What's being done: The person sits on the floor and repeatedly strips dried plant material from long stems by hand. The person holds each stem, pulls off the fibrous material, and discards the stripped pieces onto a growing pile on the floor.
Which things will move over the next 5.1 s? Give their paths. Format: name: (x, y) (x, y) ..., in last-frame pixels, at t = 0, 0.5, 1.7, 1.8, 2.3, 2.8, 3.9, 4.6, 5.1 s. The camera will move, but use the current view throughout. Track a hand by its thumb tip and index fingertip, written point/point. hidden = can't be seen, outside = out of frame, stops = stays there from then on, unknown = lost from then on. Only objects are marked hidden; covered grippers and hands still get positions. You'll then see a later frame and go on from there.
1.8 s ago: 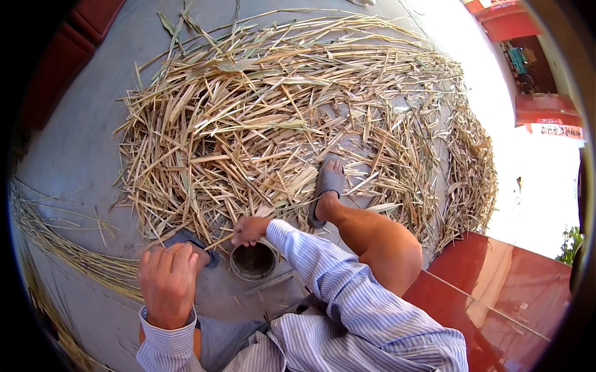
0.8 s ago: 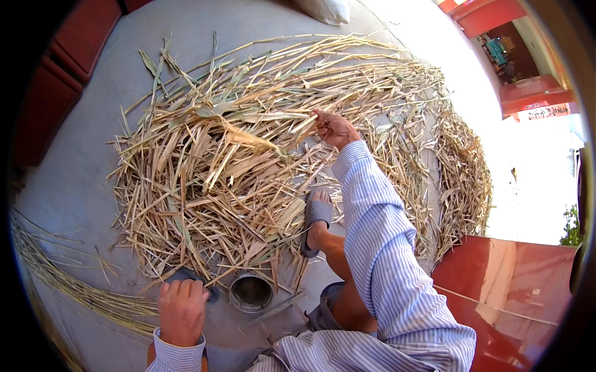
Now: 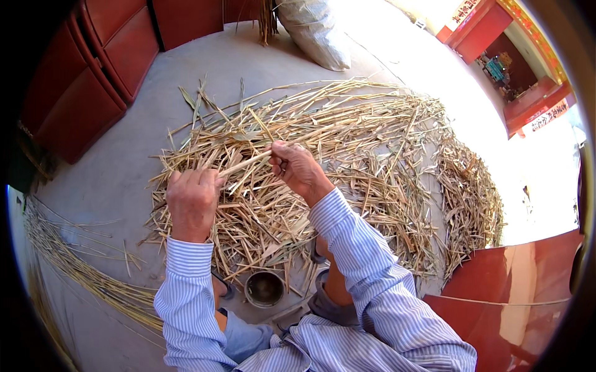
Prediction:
long dried reed stalk: (274, 152) (254, 168) (257, 165) (250, 169) (240, 172) (228, 185) (229, 170) (228, 176) (224, 174)
left hand: (220, 180)/(213, 177) (242, 191)/(233, 179) (222, 190)/(211, 185) (220, 189)/(213, 184) (207, 187)/(202, 187) (217, 193)/(209, 191) (195, 190)/(184, 187) (219, 186)/(210, 179) (196, 192)/(187, 194)
right hand: (278, 143)/(275, 146) (248, 166)/(245, 171) (294, 143)/(288, 146) (282, 148)/(275, 154) (294, 172)/(305, 161) (294, 148)/(290, 151) (281, 140)/(276, 148) (240, 166)/(234, 171) (286, 138)/(279, 146)

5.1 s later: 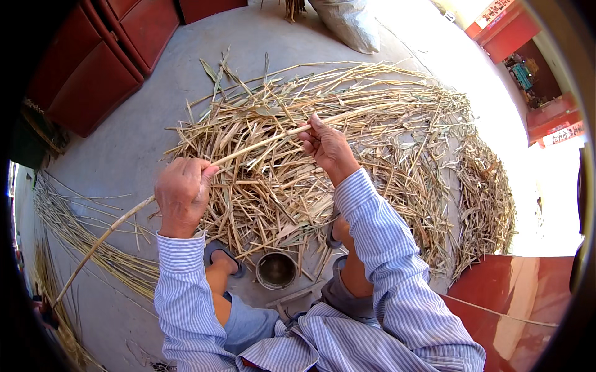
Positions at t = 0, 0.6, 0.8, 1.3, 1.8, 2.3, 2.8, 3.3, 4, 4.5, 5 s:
long dried reed stalk: (247, 150) (257, 151) (256, 148) (250, 147) (247, 147) (238, 154) (245, 154) (272, 139) (302, 126) (285, 125) (329, 120)
left hand: (216, 168)/(205, 170) (244, 160)/(229, 165) (235, 157)/(221, 164) (233, 154)/(219, 158) (209, 165)/(194, 164) (180, 147)/(177, 152) (242, 162)/(230, 161) (250, 155)/(239, 158) (210, 162)/(200, 157) (249, 149)/(241, 151) (252, 163)/(241, 164)
right hand: (315, 116)/(307, 124) (278, 132)/(270, 145) (279, 131)/(269, 139) (279, 137)/(273, 151) (339, 116)/(327, 118) (308, 123)/(305, 120) (270, 140)/(264, 141) (289, 125)/(282, 129) (377, 107)/(372, 114) (396, 117)/(388, 118) (354, 107)/(344, 109)

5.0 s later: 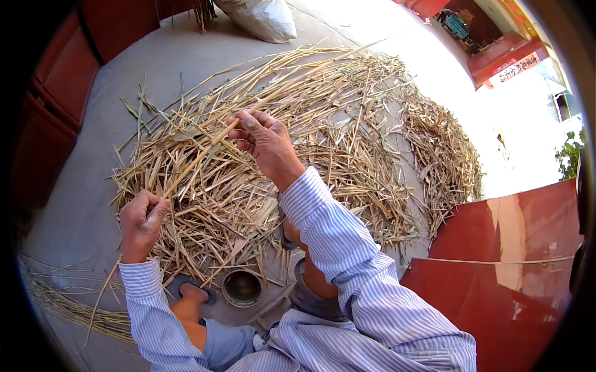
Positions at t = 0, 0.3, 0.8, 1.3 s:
left hand: (165, 202)/(156, 206) (166, 193)/(157, 194) (172, 192)/(163, 203) (178, 189)/(166, 195)
right hand: (245, 112)/(238, 116) (227, 127)/(223, 139) (216, 135)/(204, 133) (227, 129)/(222, 139)

